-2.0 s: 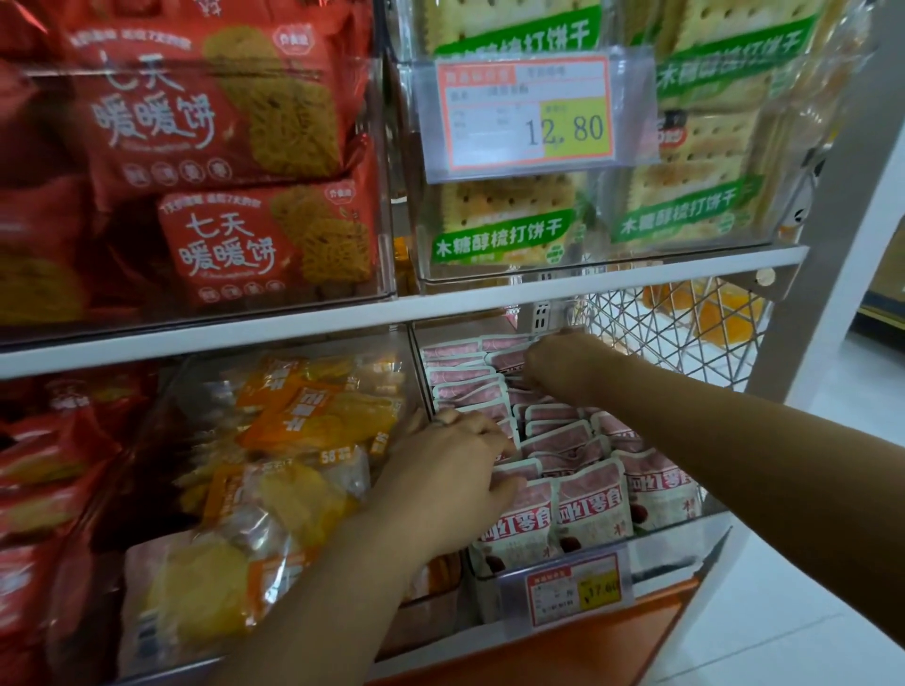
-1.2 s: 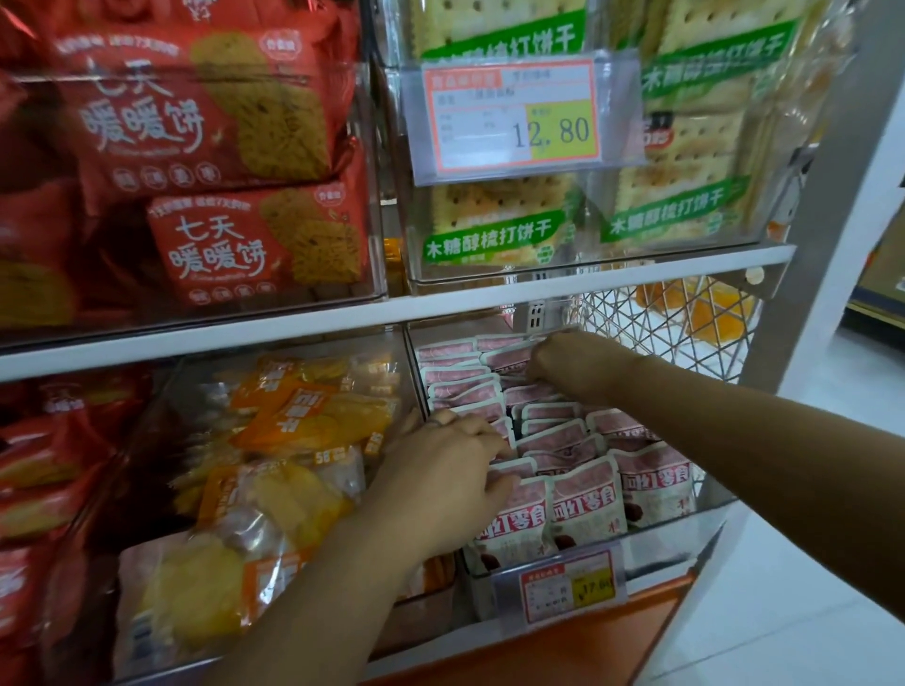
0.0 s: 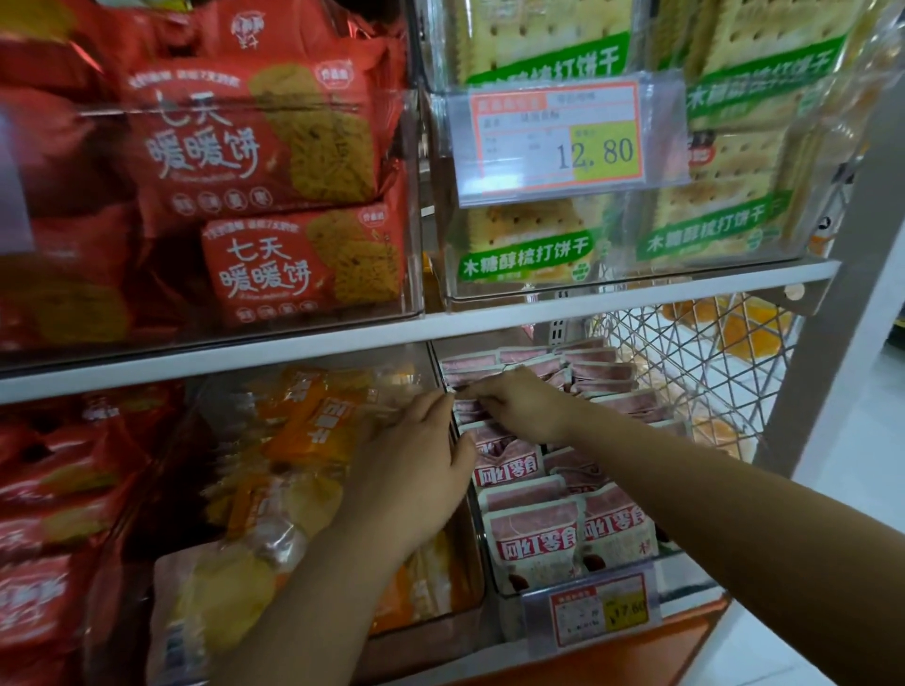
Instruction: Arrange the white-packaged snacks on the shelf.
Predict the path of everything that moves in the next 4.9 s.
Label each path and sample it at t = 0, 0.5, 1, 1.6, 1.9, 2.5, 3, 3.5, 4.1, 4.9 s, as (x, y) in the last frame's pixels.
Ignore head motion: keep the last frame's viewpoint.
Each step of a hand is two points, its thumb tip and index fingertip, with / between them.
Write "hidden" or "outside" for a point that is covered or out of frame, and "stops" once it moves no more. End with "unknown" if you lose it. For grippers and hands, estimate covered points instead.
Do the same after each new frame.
left hand: (473, 420)/(453, 373) (469, 420)/(454, 376) (517, 447)/(516, 401) (566, 395)/(563, 411) (564, 402)/(556, 412) (581, 385)/(583, 388) (618, 385)/(626, 385) (609, 372)/(607, 382) (627, 479)/(577, 419) (529, 492)/(522, 424)
right hand: (486, 396)/(455, 390) (518, 508)/(475, 464) (602, 499)/(563, 450) (630, 454)/(606, 411) (657, 458)/(609, 408) (626, 454)/(608, 406) (628, 453)/(610, 406) (662, 459)/(609, 407) (625, 467)/(608, 413) (588, 436)/(567, 427)

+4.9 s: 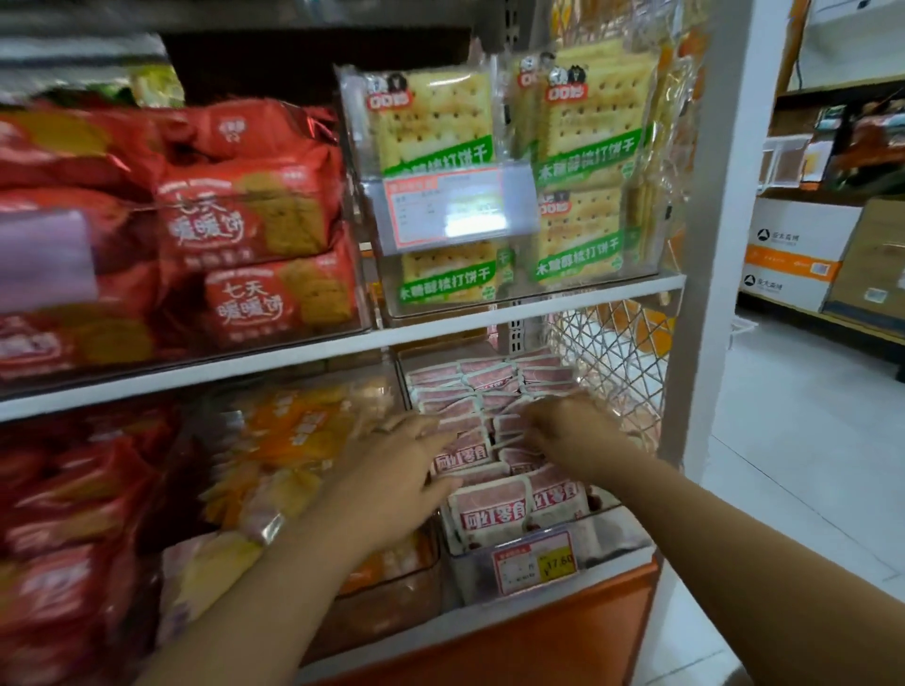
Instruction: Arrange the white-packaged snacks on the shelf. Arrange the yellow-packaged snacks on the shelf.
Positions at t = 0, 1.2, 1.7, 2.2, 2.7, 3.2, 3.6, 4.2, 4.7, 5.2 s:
bunch of yellow dried mango packets: (304, 429) (304, 429) (304, 429) (285, 471) (167, 485) (266, 518) (287, 516) (301, 477) (307, 485) (296, 504)
left hand: (470, 469)/(467, 418) (384, 467)/(395, 433) (284, 546)/(282, 483) (242, 497)/(216, 432) (101, 502)/(77, 456) (194, 523)/(232, 504) (236, 533)/(240, 477) (248, 541)/(215, 450) (241, 532)/(182, 425) (265, 544)/(213, 460)
right hand: (526, 426)/(511, 421) (468, 443)/(449, 435) (291, 555)/(306, 450) (274, 430)/(281, 387) (317, 460)/(292, 436) (286, 533)/(250, 492) (285, 583)/(253, 480) (305, 479)/(315, 439) (282, 491)/(287, 441) (268, 546)/(295, 454)

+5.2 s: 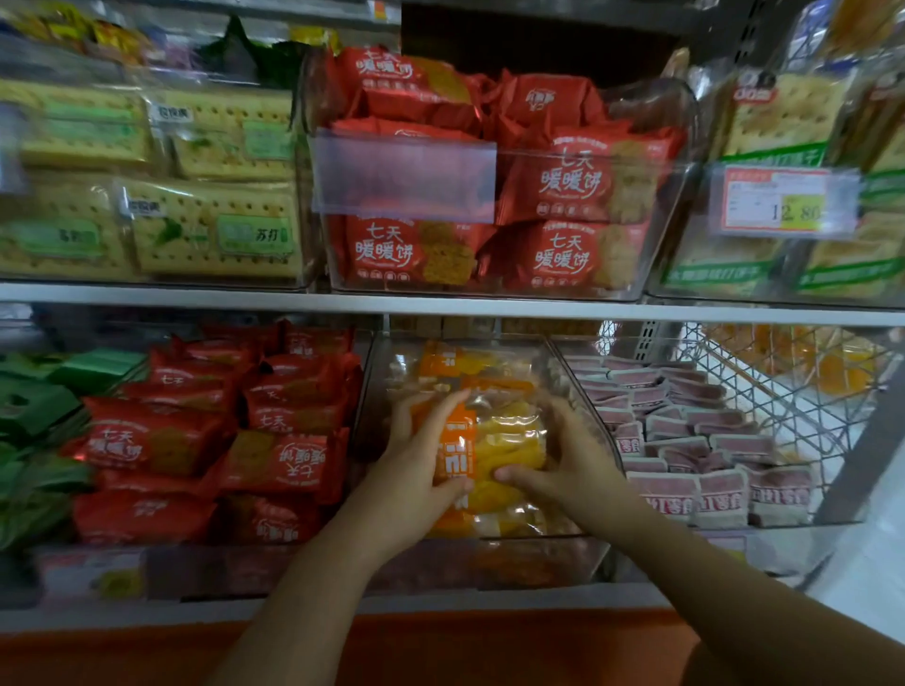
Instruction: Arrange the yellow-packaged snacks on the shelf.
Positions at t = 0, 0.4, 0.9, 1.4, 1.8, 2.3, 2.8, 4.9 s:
bunch of yellow dried mango packets: (488, 447) (497, 409) (636, 415) (648, 385) (625, 397) (642, 402) (625, 410) (537, 510)
left hand: (480, 472)/(479, 385) (483, 431)/(478, 360) (569, 439)/(554, 334) (550, 460)/(546, 442) (514, 468)/(505, 468) (579, 494)/(559, 472) (517, 481)/(498, 479) (478, 502)/(476, 477)
right hand: (493, 474)/(509, 401) (517, 442)/(522, 368) (659, 443)/(683, 364) (665, 412)/(679, 339) (647, 421)/(649, 343) (656, 423)/(666, 345) (637, 427)/(639, 349) (537, 545)/(513, 504)

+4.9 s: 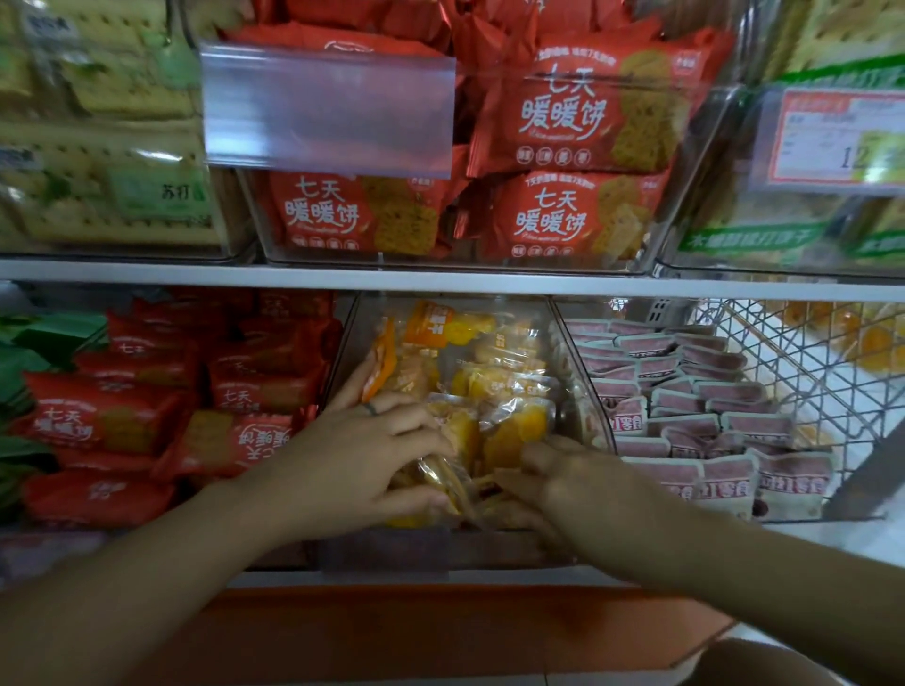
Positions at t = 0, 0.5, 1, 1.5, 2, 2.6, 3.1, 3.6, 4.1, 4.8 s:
bunch of yellow dried mango packets: (516, 502) (528, 501) (541, 500) stops
yellow dried mango packet: (518, 427) (518, 427) (516, 434) (520, 436) (494, 452) (528, 438) (522, 426) (541, 370) (488, 401) (567, 416)

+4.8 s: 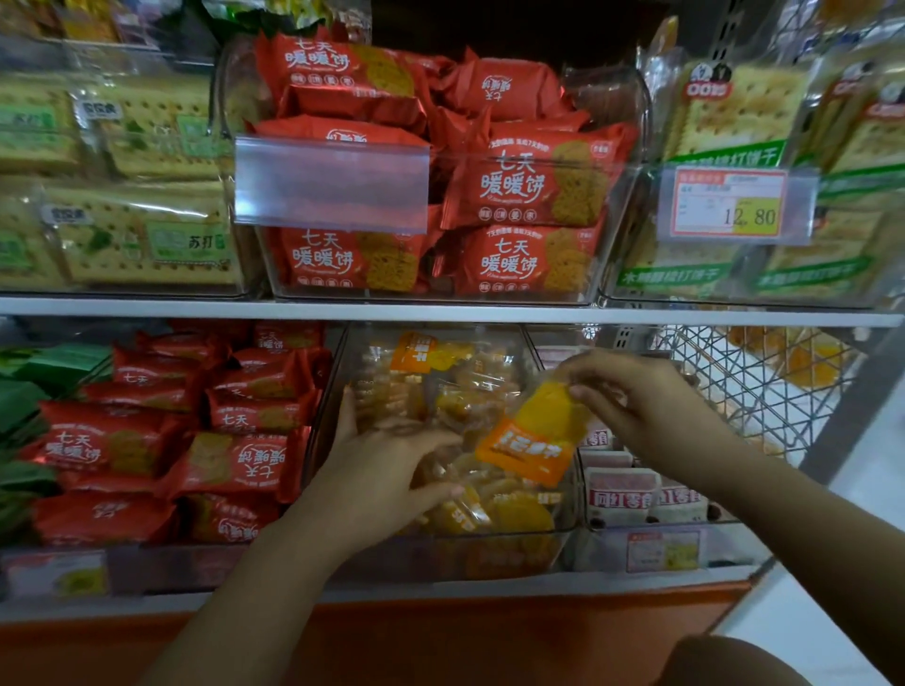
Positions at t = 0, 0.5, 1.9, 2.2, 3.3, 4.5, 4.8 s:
yellow dried mango packet: (537, 431) (509, 484) hidden hidden hidden hidden hidden
yellow dried mango packet: (434, 355) (434, 355) (478, 405) (509, 425) (541, 475) (511, 493) hidden
left hand: (475, 484)/(468, 430) (451, 493)/(443, 480) (396, 426)/(409, 404) (449, 465)/(459, 441) (448, 486)/(448, 463) (333, 440)/(350, 417) (302, 480)/(314, 446)
right hand: (569, 386)/(551, 380) (503, 469)/(487, 468) (510, 383)/(497, 388) (549, 384)/(544, 388) (583, 435)/(556, 428) (548, 523)/(523, 540) (465, 473)/(456, 471)

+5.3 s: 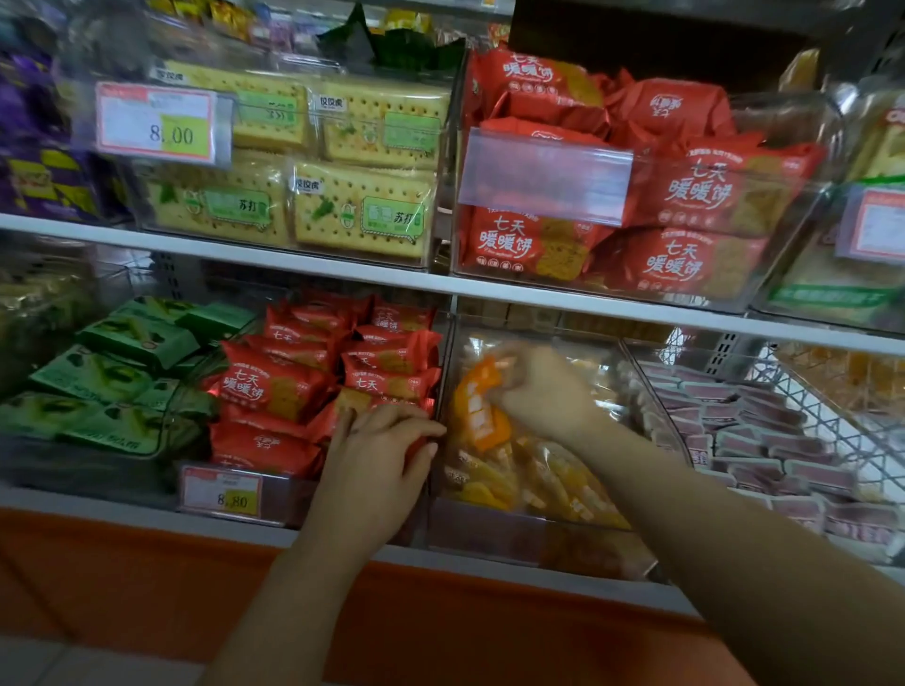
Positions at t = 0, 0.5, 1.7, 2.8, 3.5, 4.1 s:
yellow dried mango packet: (484, 403) (530, 403) (496, 477) (496, 487) stops
left hand: (429, 439)/(445, 425) (485, 404)/(462, 333) (483, 487)/(494, 483) (453, 473)/(484, 457) (465, 461)/(486, 437) (499, 472)/(520, 439)
right hand: (486, 393)/(480, 360) (549, 463)/(572, 415) (502, 526)/(482, 496) (493, 443)/(497, 397) (466, 420)/(471, 445) (505, 429)/(500, 420)

